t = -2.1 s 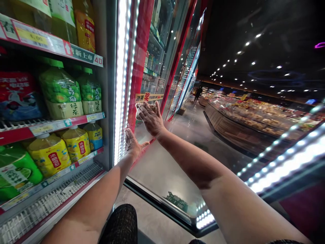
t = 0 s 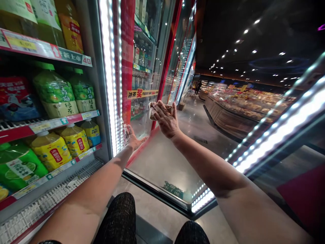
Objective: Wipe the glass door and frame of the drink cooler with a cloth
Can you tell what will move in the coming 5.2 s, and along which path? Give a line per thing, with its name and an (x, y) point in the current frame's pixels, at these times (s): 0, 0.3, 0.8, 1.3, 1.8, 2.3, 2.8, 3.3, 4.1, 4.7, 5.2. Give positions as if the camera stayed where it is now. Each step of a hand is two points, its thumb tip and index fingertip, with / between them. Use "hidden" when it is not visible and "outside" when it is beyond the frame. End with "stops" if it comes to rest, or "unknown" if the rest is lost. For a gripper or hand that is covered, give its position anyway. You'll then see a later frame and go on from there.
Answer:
beige cleaning cloth: (158, 110) (161, 111) (169, 114) (173, 117) (178, 121) (183, 122) (188, 123) (196, 125) (203, 131) (225, 127) (235, 130)
right hand: (157, 117)/(147, 110) (159, 119)/(151, 112) (166, 120)/(158, 112) (170, 124)/(163, 114) (175, 125)/(169, 116) (180, 126)/(175, 117) (186, 127)/(181, 119) (193, 130)/(188, 122) (201, 134)/(200, 126) (219, 132)/(221, 124) (230, 136)/(232, 127)

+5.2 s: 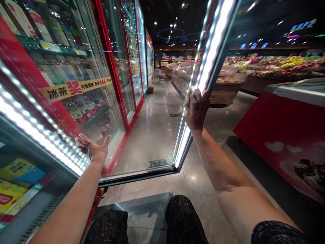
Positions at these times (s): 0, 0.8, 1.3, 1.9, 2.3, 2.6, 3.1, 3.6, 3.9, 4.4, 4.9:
beige cleaning cloth: (192, 100) (197, 125) (190, 121) (188, 115) (182, 117) (178, 122) (176, 120) (172, 114) (164, 117) (156, 111) (150, 113)
left hand: (111, 137)/(84, 133) (111, 137)/(83, 134) (111, 137)/(84, 133) (110, 138)/(82, 135) (113, 141)/(85, 137) (113, 141)/(86, 138) (114, 140)/(84, 138) (115, 140)/(100, 128) (120, 141)/(112, 128) (126, 142)/(117, 128) (125, 142)/(119, 129)
right hand: (189, 107)/(189, 97) (195, 127)/(199, 118) (189, 126)/(187, 117) (185, 121)/(181, 113) (179, 124)/(177, 115) (176, 126)/(176, 118) (174, 126)/(174, 117) (170, 121)/(170, 111) (164, 123)/(161, 114) (156, 119)/(153, 109) (151, 121)/(146, 112)

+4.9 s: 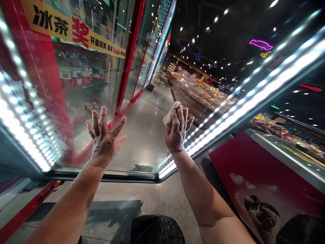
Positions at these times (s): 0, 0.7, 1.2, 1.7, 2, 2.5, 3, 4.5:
beige cleaning cloth: (173, 115) (160, 106) (148, 111) (136, 112) (133, 98) (114, 107) (106, 105) (37, 86)
left hand: (124, 135)/(125, 118) (121, 133)/(116, 115) (116, 133)/(116, 117) (111, 133)/(115, 117) (107, 131)/(108, 115) (101, 129)/(94, 112) (99, 129)/(83, 111) (94, 130)/(48, 118)
right hand: (169, 124)/(170, 112) (160, 117)/(154, 104) (150, 119)/(142, 107) (140, 118)/(129, 104) (133, 110)/(122, 94) (118, 114)/(104, 99) (111, 112)/(93, 97) (38, 96)/(12, 85)

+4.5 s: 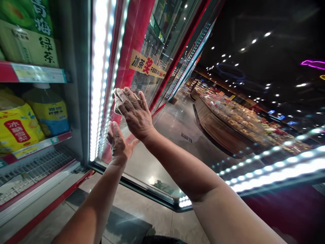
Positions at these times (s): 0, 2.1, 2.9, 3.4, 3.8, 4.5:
beige cleaning cloth: (123, 102) (119, 116) (131, 120) (149, 123) (154, 130) (169, 143)
left hand: (139, 136)/(114, 122) (129, 135)/(107, 124) (135, 135)/(108, 123) (140, 135)/(116, 120) (140, 136)/(118, 120) (142, 136)/(128, 121)
right hand: (122, 109)/(111, 100) (118, 123)/(111, 114) (132, 127)/(123, 119) (148, 132)/(141, 122) (153, 137)/(146, 127) (169, 146)/(164, 137)

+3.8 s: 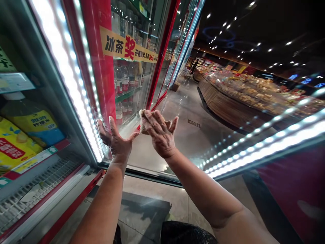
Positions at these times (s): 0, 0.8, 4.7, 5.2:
beige cleaning cloth: (149, 122) (168, 133) (229, 153) (244, 155)
left hand: (138, 131)/(110, 118) (139, 131)/(121, 118) unknown
right hand: (150, 130)/(140, 121) (169, 137)/(162, 128) (229, 157)/(232, 147) (244, 164)/(243, 152)

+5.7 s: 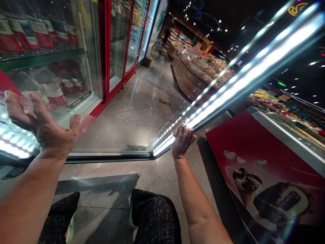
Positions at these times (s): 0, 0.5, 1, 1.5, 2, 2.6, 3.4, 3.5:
beige cleaning cloth: (180, 131) (172, 134) (169, 130) (164, 127) (160, 126) (149, 131) (139, 126) (138, 126)
right hand: (180, 136)/(179, 127) (172, 139)/(172, 130) (167, 136)/(170, 128) (164, 134)/(165, 125) (159, 133)/(159, 123) (150, 135)/(144, 127) (142, 132)/(135, 123) (140, 132)/(133, 122)

